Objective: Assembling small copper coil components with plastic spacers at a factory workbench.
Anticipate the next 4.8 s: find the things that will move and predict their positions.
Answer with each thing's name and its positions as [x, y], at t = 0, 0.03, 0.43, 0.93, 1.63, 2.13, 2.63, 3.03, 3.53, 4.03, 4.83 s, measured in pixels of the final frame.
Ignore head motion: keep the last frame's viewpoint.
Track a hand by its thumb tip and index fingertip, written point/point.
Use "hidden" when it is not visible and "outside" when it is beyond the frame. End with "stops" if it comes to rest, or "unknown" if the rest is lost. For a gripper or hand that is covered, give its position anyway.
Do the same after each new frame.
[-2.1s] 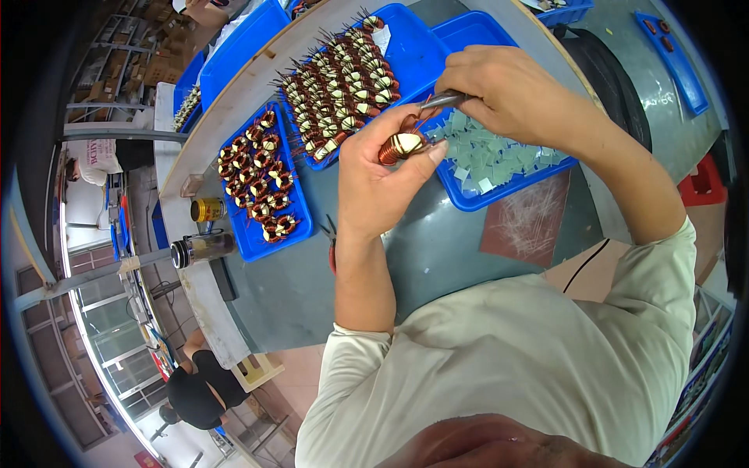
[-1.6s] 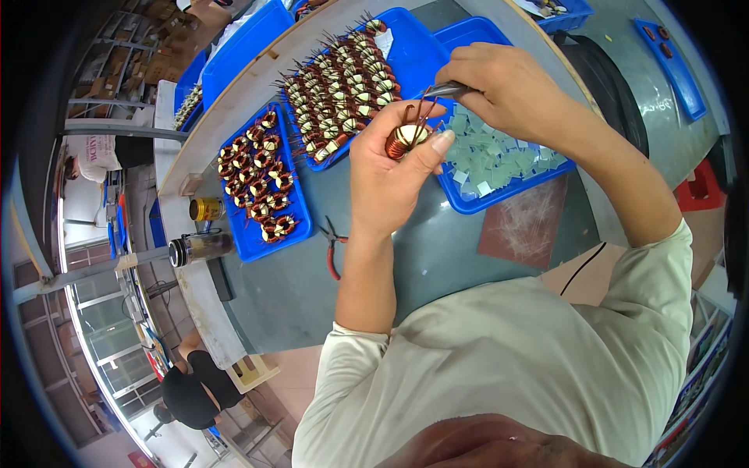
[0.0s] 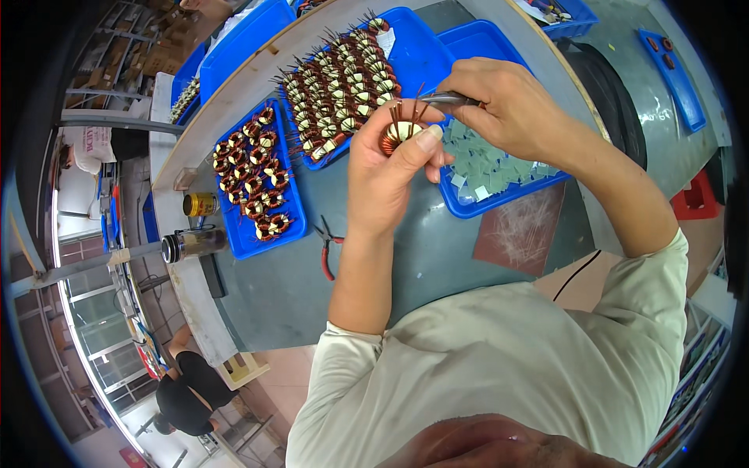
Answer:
copper-wound toroidal coil with cream core: [401, 137] [402, 137] [405, 137] [409, 133] [400, 132] [427, 143] [394, 139] [413, 146] [407, 152] [407, 151] [395, 149]
needle-nose pliers with worn brown handles: [451, 99] [451, 100] [453, 99] [452, 97] [471, 73] [490, 83] [470, 69] [467, 99] [470, 99] [468, 105] [464, 94]
left hand: [434, 130]/[436, 116] [435, 130]/[437, 116] [444, 130]/[434, 108] [449, 127]/[439, 112] [437, 127]/[436, 111] [453, 147]/[460, 138] [440, 143]/[427, 119] [456, 153]/[450, 119] [441, 160]/[459, 127] [437, 160]/[460, 128] [428, 155]/[446, 127]
right hand: [453, 109]/[449, 99] [452, 109]/[450, 99] [455, 109]/[455, 101] [457, 102]/[464, 97] [457, 90]/[458, 88] [455, 115]/[456, 114] [456, 87]/[445, 71] [465, 104]/[438, 86] [462, 108]/[436, 89] [469, 107]/[439, 89] [462, 99]/[442, 84]

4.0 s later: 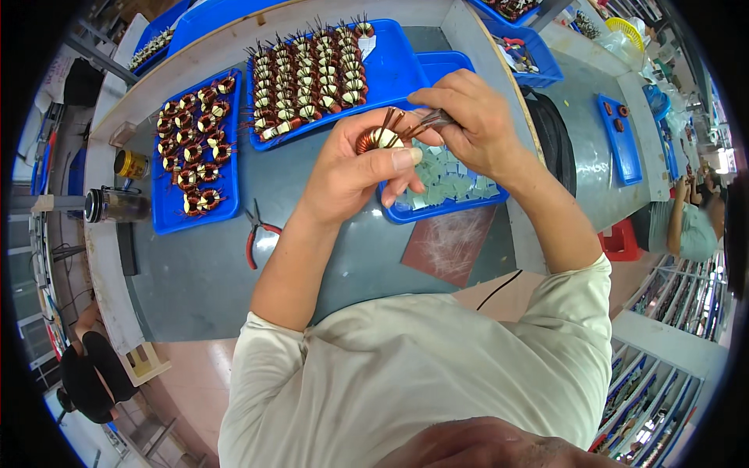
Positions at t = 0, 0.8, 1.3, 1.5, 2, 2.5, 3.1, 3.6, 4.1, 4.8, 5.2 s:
copper-wound toroidal coil with cream core: [379, 142] [368, 137] [377, 136] [378, 135] [393, 142] [393, 145] [401, 147] [397, 143] [400, 145] [391, 142] [401, 163]
needle-nose pliers with worn brown handles: [437, 118] [435, 108] [427, 117] [424, 114] [428, 108] [419, 112] [429, 114] [427, 109] [437, 111] [429, 108] [431, 125]
left hand: [410, 153]/[430, 134] [404, 147]/[417, 130] [407, 150]/[420, 146] [414, 143]/[413, 133] [428, 148]/[407, 94] [433, 143]/[412, 104] [434, 151]/[419, 115] [431, 147]/[419, 100] [430, 151]/[424, 106] [412, 156]/[411, 111] [419, 183]/[409, 137]
right hand: [435, 121]/[417, 97] [431, 112]/[420, 94] [430, 123]/[416, 106] [430, 117]/[419, 102] [434, 117]/[421, 92] [426, 122]/[415, 93] [440, 124]/[425, 106] [437, 118]/[423, 94] [443, 117]/[432, 100] [435, 110]/[426, 98] [444, 123]/[434, 119]

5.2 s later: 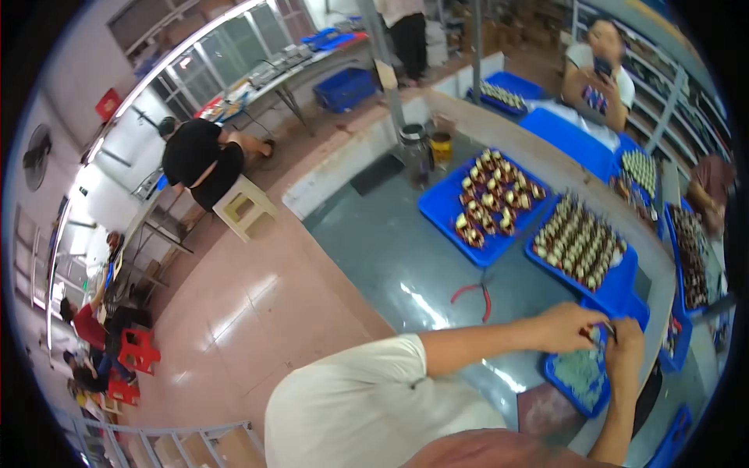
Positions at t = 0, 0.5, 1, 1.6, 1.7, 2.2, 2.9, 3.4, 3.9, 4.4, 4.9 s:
copper-wound toroidal coil with cream core: [589, 332] [546, 328] [555, 318] [546, 309] [547, 309] [554, 319] [556, 326] [552, 324] [617, 315] [610, 319] [604, 317]
needle-nose pliers with worn brown handles: [611, 329] [592, 327] [589, 324] [588, 322] [588, 323] [584, 329] [580, 333] [576, 333] [628, 326] [620, 329] [619, 326]
left hand: [586, 350]/[603, 324] [547, 347]/[559, 328] [555, 335]/[570, 316] [556, 329]/[559, 309] [562, 326]/[560, 309] [570, 333]/[569, 321] [573, 340]/[568, 336] [562, 340]/[565, 330] [627, 319]/[634, 307] [617, 317]/[623, 308] [615, 323]/[621, 311]
right hand: [617, 334]/[615, 327] [591, 331]/[595, 319] [590, 330]/[594, 323] [588, 331]/[593, 326] [589, 330]/[593, 326] [587, 336]/[592, 328] [581, 341]/[584, 336] [579, 343]/[582, 335] [613, 328]/[608, 319] [606, 330]/[603, 307] [601, 328]/[598, 314]

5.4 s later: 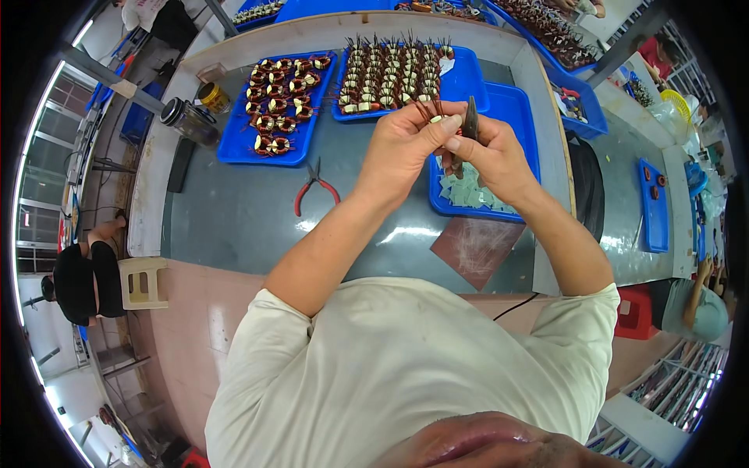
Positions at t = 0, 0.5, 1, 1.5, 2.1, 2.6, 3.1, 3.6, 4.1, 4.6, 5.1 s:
copper-wound toroidal coil with cream core: [442, 128] [440, 119] [403, 129] [427, 152] [434, 174] [443, 162] [437, 171] [436, 195] [422, 185] [398, 169] [428, 166]
needle-nose pliers with worn brown handles: [470, 123] [458, 152] [461, 129] [490, 109] [461, 141] [476, 124] [474, 126] [444, 155] [445, 146] hidden hidden
left hand: [453, 121]/[460, 109] [458, 124]/[466, 108] [427, 127]/[427, 117] [456, 158]/[448, 149] [453, 187]/[443, 183] [468, 168]/[461, 169] [450, 167]/[459, 164] [444, 186]/[448, 187] [433, 179]/[440, 179] [408, 170]/[411, 163] [434, 157]/[437, 154]
right hand: [449, 137]/[433, 116] [449, 121]/[440, 158] [457, 135]/[459, 132] [465, 121]/[465, 121] [441, 161]/[447, 160] [457, 140]/[458, 143] [454, 143]/[456, 151] [431, 176]/[441, 179] [420, 161]/[428, 169] [613, 287]/[613, 246] [615, 427]/[661, 439]

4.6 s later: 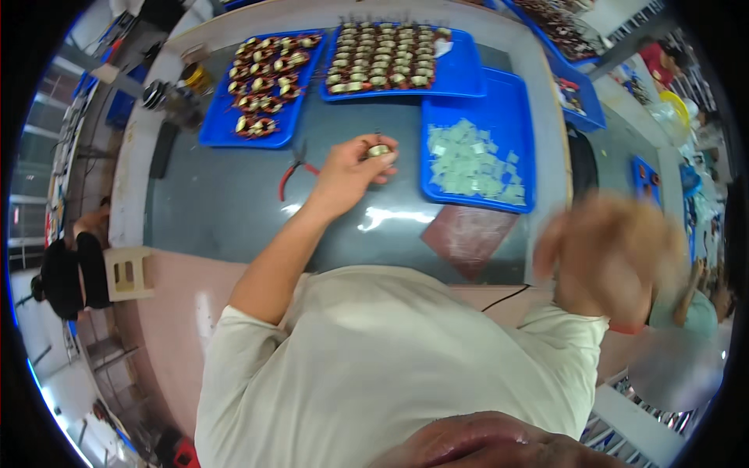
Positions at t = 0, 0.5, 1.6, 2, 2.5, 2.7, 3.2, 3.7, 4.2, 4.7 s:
copper-wound toroidal coil with cream core: [379, 154] [412, 150] [427, 182] [422, 175] [438, 191] [435, 190] [437, 153] [445, 35] [429, 34] [427, 33]
needle-nose pliers with worn brown handles: hidden hidden hidden [709, 218] [699, 187] [694, 176] [683, 152] [549, 76] [524, 72] [518, 83]
left hand: [390, 155]/[393, 147] [417, 141]/[420, 138] [441, 175]/[434, 176] [436, 176]/[430, 176] [453, 185]/[448, 184] [451, 183]/[446, 183] [450, 144]/[447, 142] [458, 37]/[445, 32] [438, 35]/[430, 26] [410, 83]/[403, 83]
right hand: [619, 287]/[624, 247] [616, 427]/[663, 445] [658, 400]/[680, 334] [701, 334]/[680, 74] [668, 279]/[673, 135] [673, 245]/[649, 90] [680, 198]/[648, 68] [512, 69]/[514, 68] [492, 76]/[495, 74] [494, 90]/[499, 88]

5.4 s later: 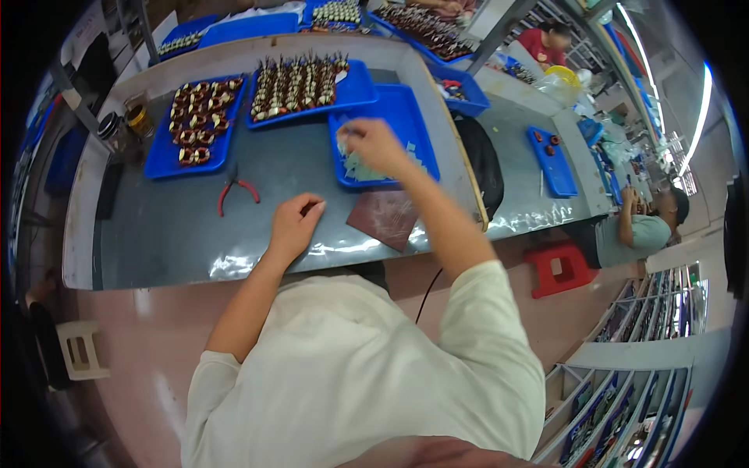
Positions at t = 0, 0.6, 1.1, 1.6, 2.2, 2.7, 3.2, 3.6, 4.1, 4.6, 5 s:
needle-nose pliers with worn brown handles: [355, 132] [324, 191] [303, 211] [301, 212] [240, 240] [261, 205] stops
copper-wound toroidal coil with cream core: [187, 156] [187, 156] [187, 156] [187, 156] [196, 158] [256, 78] [295, 56] [293, 58] [299, 48] [288, 58] [288, 59]
left hand: [323, 205]/[322, 203] [325, 207]/[324, 207] [249, 207]/[244, 189] [215, 212]/[205, 196] [197, 168]/[191, 156] [255, 71]/[258, 64] [296, 67]/[296, 43] [293, 66]/[294, 40] [290, 44]/[306, 31] [275, 37]/[298, 46] [277, 40]/[294, 44]
right hand: [343, 140]/[342, 136] [313, 188]/[320, 190] [303, 218]/[302, 207] [298, 217]/[297, 198] [251, 252]/[238, 237] [269, 214]/[261, 198] [320, 51]/[299, 67] [295, 73]/[302, 57] [306, 65]/[312, 52] [290, 74]/[296, 65] [285, 75]/[290, 84]

